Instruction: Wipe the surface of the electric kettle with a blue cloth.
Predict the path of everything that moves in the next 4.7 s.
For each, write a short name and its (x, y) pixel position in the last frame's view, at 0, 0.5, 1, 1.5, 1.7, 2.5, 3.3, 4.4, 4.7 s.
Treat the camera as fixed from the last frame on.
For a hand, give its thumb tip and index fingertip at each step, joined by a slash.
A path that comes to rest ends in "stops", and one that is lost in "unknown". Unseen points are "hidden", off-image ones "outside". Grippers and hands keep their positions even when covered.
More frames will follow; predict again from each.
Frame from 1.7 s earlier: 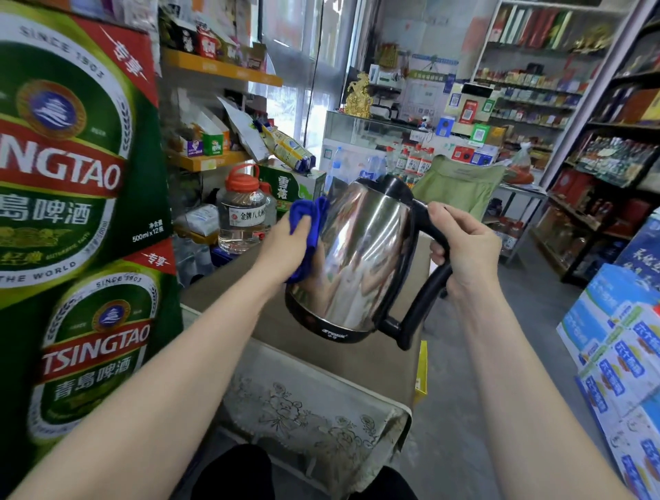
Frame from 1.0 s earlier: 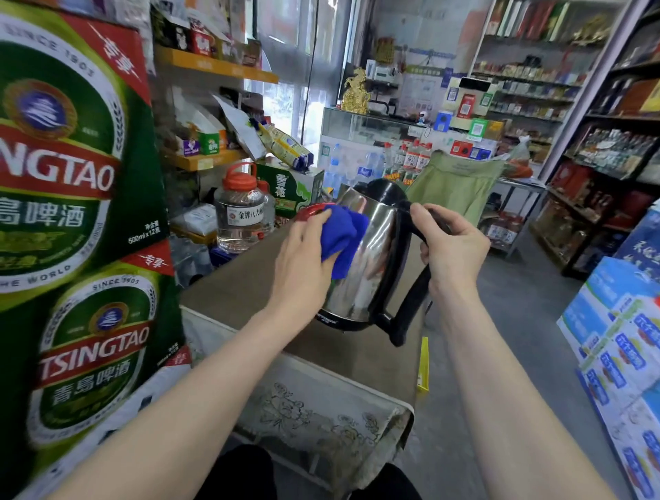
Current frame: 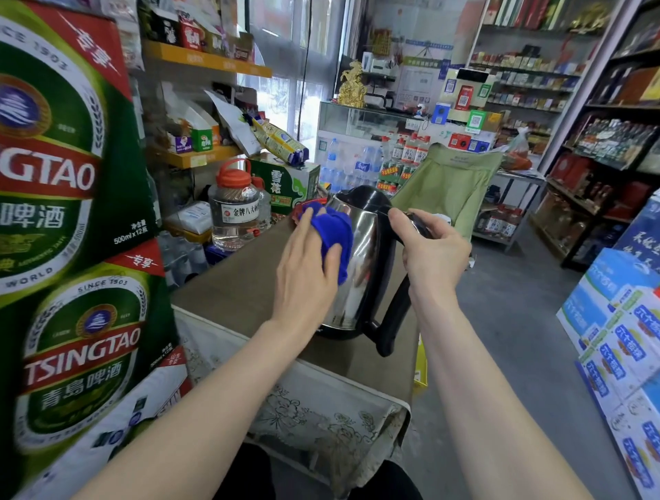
stainless steel electric kettle: (361, 265) (351, 261) (347, 258) (363, 245) (365, 245) (346, 269) (357, 282) (361, 259) (362, 281)
blue cloth: (332, 235) (327, 205) (288, 245) (321, 233) (326, 272) (327, 215) (316, 289) (390, 301) (473, 266)
left hand: (338, 246)/(325, 215) (330, 214)/(317, 198) (286, 236)/(290, 233) (328, 257)/(330, 234) (335, 316)/(346, 292) (329, 239)/(334, 213) (319, 288)/(315, 277) (381, 277)/(382, 271) (417, 286)/(397, 281)
right hand: (395, 206)/(403, 211) (380, 204)/(391, 206) (407, 201)/(411, 203) (416, 199)/(418, 210) (412, 209)/(417, 219) (388, 210)/(397, 215) (382, 244)/(395, 239) (387, 279)/(395, 272) (484, 246)/(499, 242)

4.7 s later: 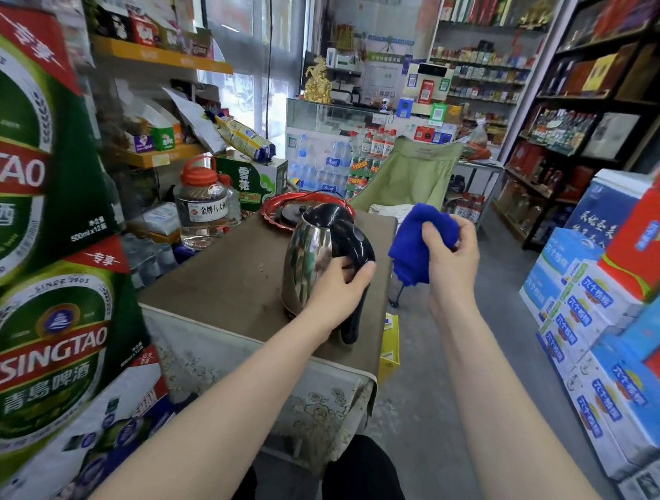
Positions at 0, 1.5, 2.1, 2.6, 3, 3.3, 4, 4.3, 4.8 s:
stainless steel electric kettle: (322, 263) (300, 242) (294, 239) (284, 231) (296, 242) (300, 238) (304, 238) (305, 240) (297, 247)
blue cloth: (420, 241) (324, 269) (310, 252) (331, 249) (333, 221) (337, 215) (351, 217) (355, 225) (345, 212)
left hand: (372, 263)/(356, 261) (243, 180)/(261, 215) (228, 172)/(254, 207) (197, 175)/(234, 206) (258, 195)/(250, 213) (247, 184)/(251, 201) (263, 188)/(258, 173) (253, 191)/(248, 176) (243, 197)/(242, 182)
right hand: (428, 223)/(439, 217) (310, 288)/(309, 262) (298, 274)/(288, 253) (314, 263)/(314, 236) (314, 228)/(316, 204) (313, 226)/(316, 203) (321, 221)/(327, 202) (354, 205)/(351, 195) (343, 196)/(342, 192)

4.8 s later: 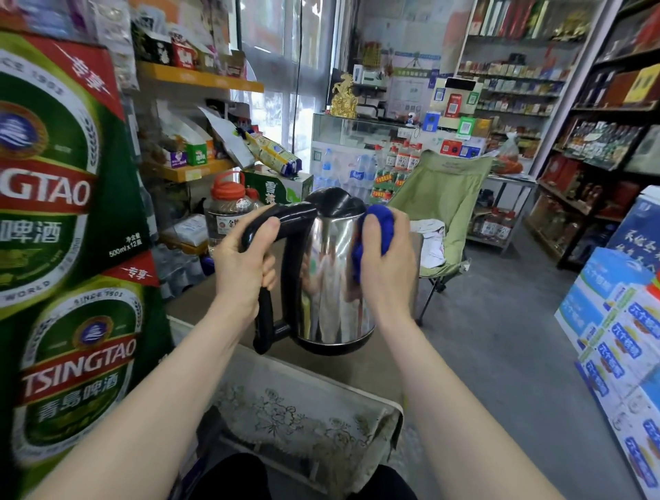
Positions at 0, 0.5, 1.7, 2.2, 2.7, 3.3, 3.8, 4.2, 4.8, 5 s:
stainless steel electric kettle: (325, 270) (310, 252) (308, 239) (318, 254) (310, 270) (321, 262) (315, 269) (325, 265) (316, 247) (309, 242)
blue cloth: (374, 235) (377, 270) (320, 279) (380, 245) (341, 270) (331, 294) (330, 272) (381, 229) (377, 278) (349, 295)
left hand: (273, 219)/(273, 204) (227, 202)/(238, 208) (227, 203)/(240, 215) (240, 200)/(247, 213) (249, 217)/(254, 229) (272, 216)/(273, 226) (266, 220)/(268, 229) (236, 205)/(260, 216) (246, 200)/(250, 201) (255, 201)/(250, 196)
right hand: (374, 218)/(372, 214) (382, 257)/(372, 255) (306, 296)/(297, 276) (383, 218)/(381, 225) (327, 290)/(318, 265) (305, 328)/(299, 307) (305, 291)/(305, 269) (379, 205)/(367, 213) (370, 270)/(381, 258) (322, 317)/(351, 276)

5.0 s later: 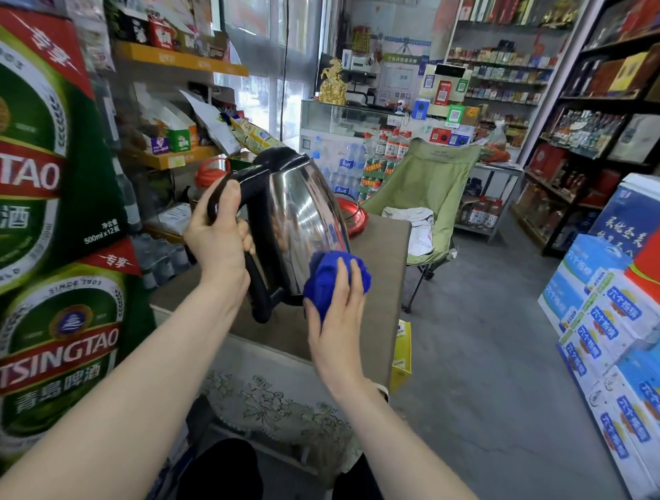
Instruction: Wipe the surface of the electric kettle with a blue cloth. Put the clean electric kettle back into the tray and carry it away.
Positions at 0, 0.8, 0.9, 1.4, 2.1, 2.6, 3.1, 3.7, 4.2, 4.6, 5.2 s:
stainless steel electric kettle: (292, 227) (303, 253) (312, 252) (344, 209) (406, 190) (393, 184) (326, 166) (324, 172) stops
blue cloth: (335, 280) (340, 328) stops
left hand: (235, 184)/(230, 179) (242, 203)/(245, 206) (254, 202)/(257, 207) (317, 163)/(314, 168) (377, 156)/(370, 162) (370, 172)/(366, 170) (315, 157)/(308, 159) (321, 168)/(311, 165) (327, 173)/(316, 169) (321, 159)/(308, 157) (324, 170)/(310, 171)
right hand: (308, 303)/(336, 261) (350, 234)/(337, 239) (352, 219)/(338, 231) (376, 188)/(366, 210) (433, 179)/(424, 189) (409, 179)/(401, 170) (338, 155)/(329, 159) (331, 161)/(320, 163) (327, 160)/(315, 162) stops

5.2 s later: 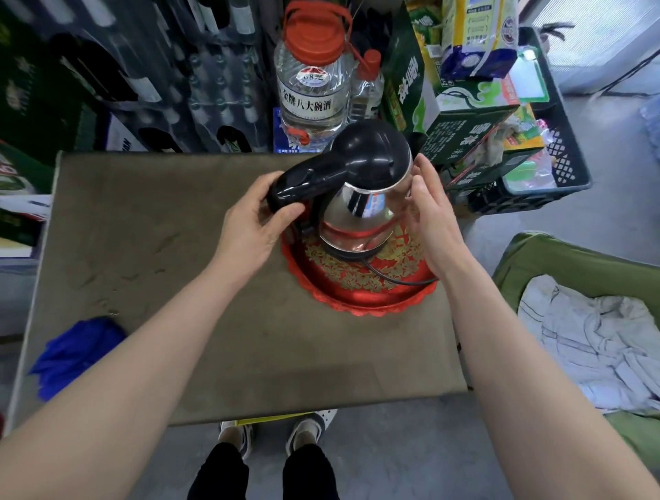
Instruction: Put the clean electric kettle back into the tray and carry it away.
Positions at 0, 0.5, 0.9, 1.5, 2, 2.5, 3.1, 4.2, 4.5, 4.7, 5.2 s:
stainless steel electric kettle: (358, 191) (362, 195) (350, 196) (347, 189) (273, 240) outside hidden hidden hidden hidden hidden
round red tray: (361, 253) (361, 253) (366, 247) (364, 245) (314, 302) outside outside hidden hidden hidden hidden
black kettle base with cord: (353, 250) (353, 250) (353, 250) (345, 257) (286, 326) outside outside hidden hidden hidden hidden
left hand: (303, 205)/(295, 179) (303, 210)/(288, 159) (284, 232)/(270, 191) (292, 264)/(285, 241) (205, 333)/(186, 302) outside unknown
right hand: (415, 178)/(416, 155) (423, 189)/(422, 168) (406, 197)/(402, 175) (434, 212)/(437, 208) (403, 264)/(406, 258) (165, 409)/(182, 375) outside unknown

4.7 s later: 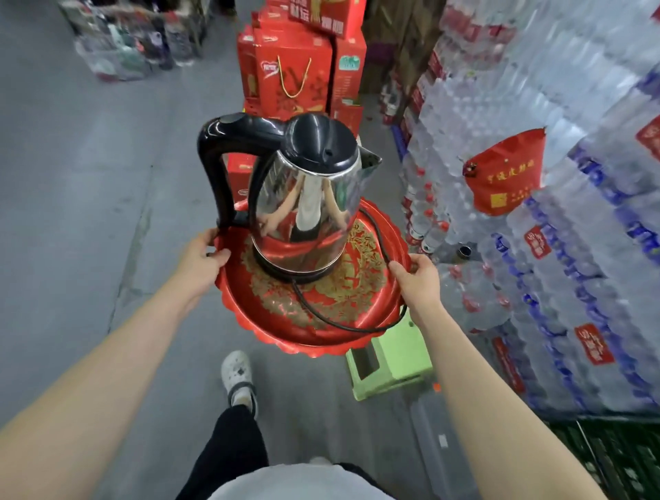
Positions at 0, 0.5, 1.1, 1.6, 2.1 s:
stainless steel electric kettle: (303, 196) (301, 113) (318, 127) (323, 145) (321, 140)
round red tray: (312, 274) (288, 165) (303, 146) (309, 162) (314, 159)
black kettle base with cord: (295, 271) (277, 156) (297, 141) (302, 157) (304, 155)
left hand: (223, 251)/(225, 232) (237, 127)/(244, 115) (275, 119)/(280, 112) (289, 138)/(296, 133) (296, 137)/(300, 132)
right hand: (391, 260)/(402, 258) (344, 173)/(354, 179) (341, 160)/(348, 168) (336, 178)/(340, 183) (335, 175)/(338, 181)

